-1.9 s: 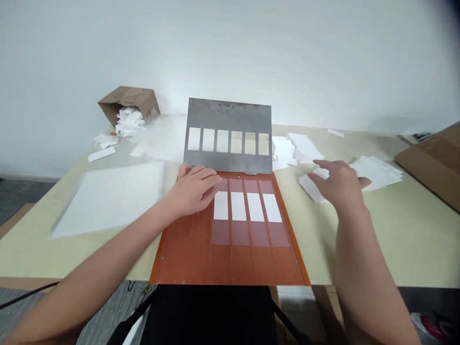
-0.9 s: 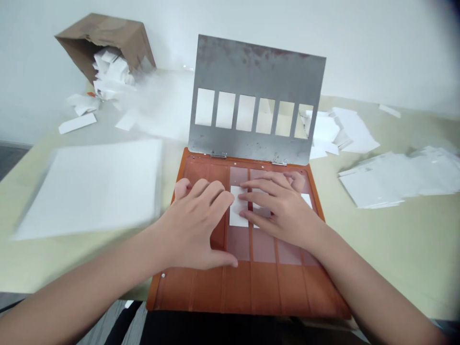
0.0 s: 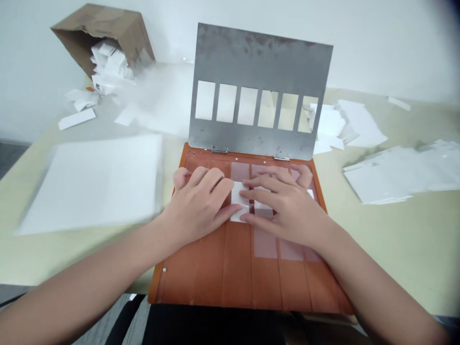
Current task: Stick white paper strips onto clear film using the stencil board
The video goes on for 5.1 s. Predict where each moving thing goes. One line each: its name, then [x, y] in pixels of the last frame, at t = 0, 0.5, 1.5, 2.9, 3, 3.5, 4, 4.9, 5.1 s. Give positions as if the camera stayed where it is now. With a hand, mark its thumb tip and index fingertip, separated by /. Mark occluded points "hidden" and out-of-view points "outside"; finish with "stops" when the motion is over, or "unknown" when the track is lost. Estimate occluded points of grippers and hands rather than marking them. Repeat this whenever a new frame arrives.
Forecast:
left hand: [239, 202]/[224, 193] [246, 245]/[243, 233] [261, 267]/[248, 223] [258, 265]/[248, 224] [258, 265]/[248, 224] [258, 262]/[248, 224] [259, 263]/[249, 225] [252, 240]/[243, 226] [244, 227]/[242, 226]
right hand: [242, 215]/[244, 200] [248, 197]/[245, 201] [258, 186]/[242, 180] [252, 202]/[241, 205] [252, 202]/[242, 204] [253, 201]/[241, 204] [259, 207]/[243, 210] [265, 193]/[248, 188] [254, 192]/[246, 185]

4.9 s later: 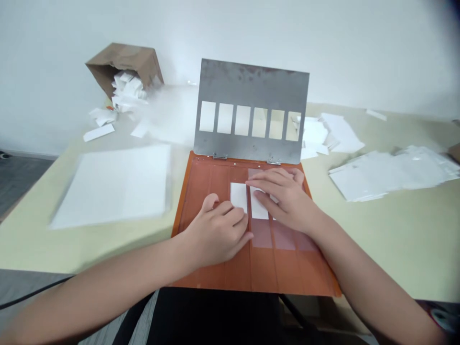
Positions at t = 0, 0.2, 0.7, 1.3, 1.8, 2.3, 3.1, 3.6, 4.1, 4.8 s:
white paper strip with clear film: [239, 197] [238, 196] [311, 177] hidden hidden hidden hidden hidden hidden hidden
left hand: [250, 231]/[243, 221] [243, 220]/[241, 221] [248, 214]/[252, 218] [252, 194]/[252, 197] [261, 254]/[253, 210] [257, 215]/[251, 200] [266, 224]/[264, 218] [275, 256]/[266, 220] [278, 252]/[267, 219] [275, 251]/[266, 218]
right hand: [260, 191]/[246, 187] [251, 191]/[244, 186] [319, 165]/[307, 160] [297, 175]/[290, 174] [263, 197]/[262, 196] [267, 196]/[263, 199] [263, 202]/[264, 199] [263, 197]/[265, 198] stops

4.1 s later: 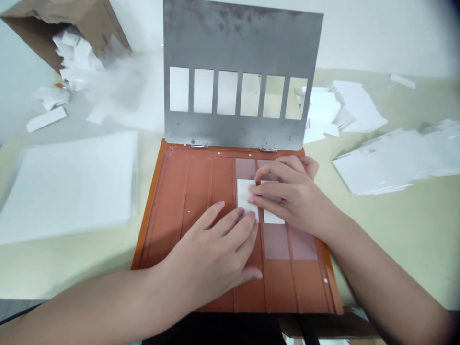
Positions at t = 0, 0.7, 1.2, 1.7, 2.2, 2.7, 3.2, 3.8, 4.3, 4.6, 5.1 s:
white paper strip with clear film: [246, 198] [246, 197] [246, 197] [245, 197] [244, 197] [244, 196] [243, 195] [247, 199] [252, 199] [298, 176] [348, 146]
left hand: [265, 269]/[255, 224] [263, 265]/[255, 222] [263, 263]/[255, 222] [264, 264]/[255, 222] [263, 264]/[255, 223] [264, 261]/[256, 222] [263, 264]/[254, 224] [260, 259]/[255, 224] [258, 265]/[257, 230] [263, 261]/[259, 236] [265, 234]/[267, 220]
right hand: [252, 195]/[253, 197] [251, 194]/[253, 197] [254, 194]/[255, 198] [258, 194]/[253, 198] [259, 200]/[248, 203] [261, 202]/[249, 205] [260, 206]/[240, 202] [262, 192]/[254, 183] [249, 198]/[259, 188] [294, 173]/[300, 151] [354, 138]/[375, 113]

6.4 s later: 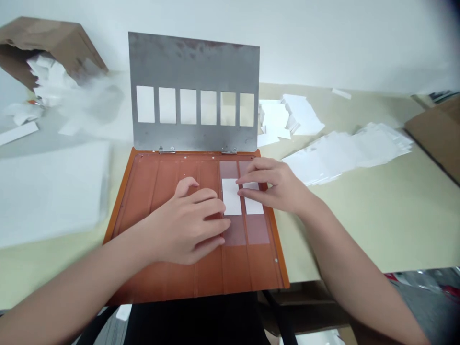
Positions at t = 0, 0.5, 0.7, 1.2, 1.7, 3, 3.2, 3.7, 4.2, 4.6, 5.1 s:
left hand: [221, 230]/[221, 230] [219, 253]/[223, 241] [219, 268]/[225, 248] [225, 247]/[229, 217] [223, 229]/[224, 201] [225, 239]/[231, 208] [225, 240]/[231, 208] [222, 228]/[230, 213] [224, 230]/[227, 217] [226, 234]/[228, 217] [228, 237]/[231, 218]
right hand: [239, 191]/[237, 189] [235, 196]/[236, 195] [235, 197]/[236, 197] [235, 194]/[237, 200] [234, 205]/[237, 200] [235, 194]/[237, 197] [235, 189]/[239, 195] stops

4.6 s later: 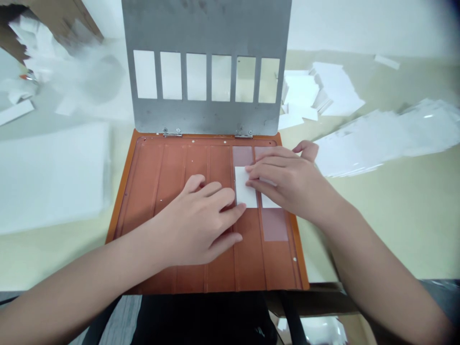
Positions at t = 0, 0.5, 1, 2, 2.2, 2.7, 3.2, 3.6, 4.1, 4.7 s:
left hand: [239, 229]/[240, 209] [241, 233]/[243, 210] [241, 243]/[251, 214] [241, 246]/[248, 214] [241, 248]/[248, 213] [245, 248]/[249, 208] [247, 257]/[248, 208] [248, 256]/[248, 207] [247, 259]/[247, 210] [243, 254]/[245, 212]
right hand: [252, 175]/[258, 186] [251, 175]/[257, 184] [250, 175]/[255, 181] [255, 173]/[250, 176] [253, 183]/[251, 189] [254, 182]/[249, 192] [257, 183]/[249, 194] [258, 186]/[250, 199] [264, 185]/[238, 197] [259, 174]/[249, 171]

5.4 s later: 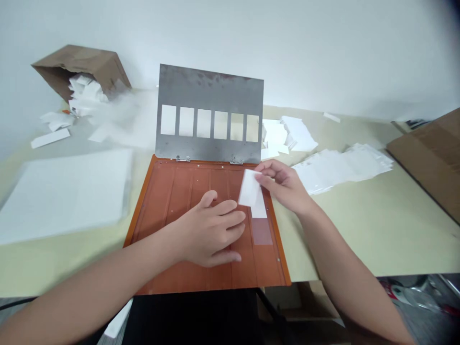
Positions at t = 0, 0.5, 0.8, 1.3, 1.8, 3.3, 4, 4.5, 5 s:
white paper strip with clear film: [249, 188] [298, 176] hidden hidden hidden hidden hidden hidden hidden
left hand: [241, 254]/[237, 229] [241, 251]/[238, 229] [244, 249]/[238, 230] [251, 267]/[258, 241] [252, 237]/[257, 207] [254, 230]/[258, 200] [254, 242]/[258, 213] [256, 240]/[258, 212] [256, 238]/[258, 212]
right hand: [258, 176]/[257, 175] [291, 167]/[288, 161] [262, 188]/[259, 189] [257, 197]/[261, 199] [260, 194]/[267, 203] [259, 211]/[263, 201] [260, 204]/[262, 200] stops

